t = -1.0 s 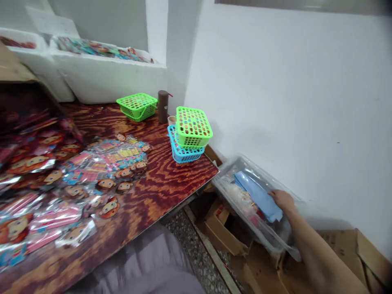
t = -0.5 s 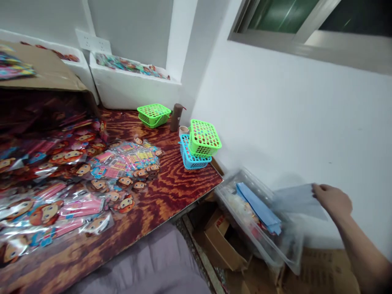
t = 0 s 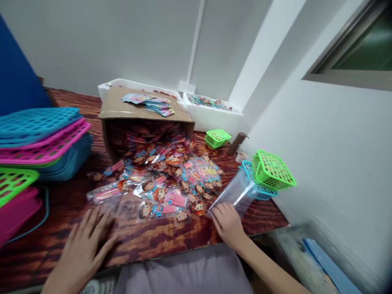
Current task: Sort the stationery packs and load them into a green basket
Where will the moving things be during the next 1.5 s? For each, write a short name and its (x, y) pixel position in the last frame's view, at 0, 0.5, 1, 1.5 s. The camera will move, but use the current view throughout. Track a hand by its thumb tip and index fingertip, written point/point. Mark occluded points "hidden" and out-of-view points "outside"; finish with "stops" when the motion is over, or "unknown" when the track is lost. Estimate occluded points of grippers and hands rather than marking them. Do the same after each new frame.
clear plastic bag: (235, 194) (220, 199) (221, 200) (224, 199)
left hand: (108, 239)/(112, 213) (113, 239)/(108, 212) (114, 239)/(109, 217) (112, 234)/(106, 218)

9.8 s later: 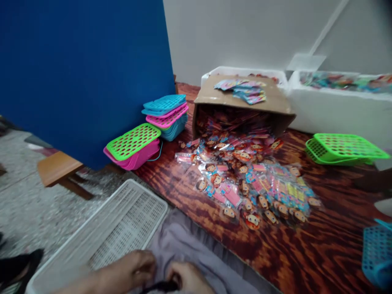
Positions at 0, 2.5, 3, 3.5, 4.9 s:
left hand: (146, 278)/(145, 279) (179, 234)/(186, 230) (194, 179)/(190, 162) (194, 128)/(193, 127) unknown

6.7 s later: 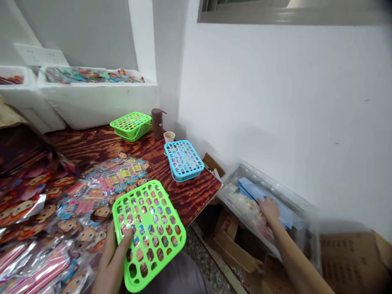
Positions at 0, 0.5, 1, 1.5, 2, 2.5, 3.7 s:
green lidded plastic basket: (148, 231) (144, 234) (138, 238) (131, 243) stops
clear plastic bag: hidden (273, 198) (287, 173) (127, 235) outside hidden outside
right hand: (258, 197)/(260, 199) (281, 202)/(278, 206) (282, 162)/(276, 171) (99, 215)/(114, 182) unknown

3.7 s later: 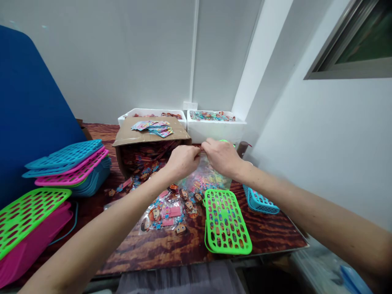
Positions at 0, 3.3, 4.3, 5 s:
green lidded plastic basket: (226, 221) (216, 227) (217, 231) (217, 231)
clear plastic bag: (205, 176) (211, 186) (208, 181) (207, 181)
left hand: (197, 157)/(197, 160) (196, 213)/(193, 203) (197, 210)/(202, 205) (194, 197)/(195, 200)
right hand: (209, 152)/(205, 153) (229, 214)/(228, 205) (221, 199)/(219, 197) (218, 193)/(218, 196)

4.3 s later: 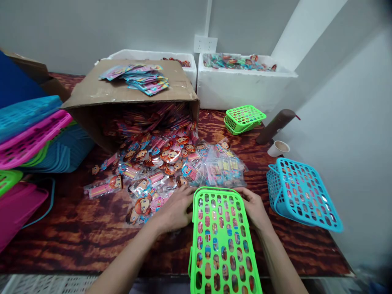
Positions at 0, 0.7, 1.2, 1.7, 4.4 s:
green lidded plastic basket: (222, 241) (222, 241) (222, 241) (222, 245) outside
clear plastic bag: (217, 170) (216, 170) (219, 173) (222, 180) (200, 268)
left hand: (196, 210)/(205, 203) (195, 191)/(196, 195) (200, 190)/(201, 191) (195, 223)/(200, 217) outside
right hand: (233, 199)/(231, 194) (230, 190)/(229, 192) (240, 189)/(237, 192) (253, 224)/(246, 214) unknown

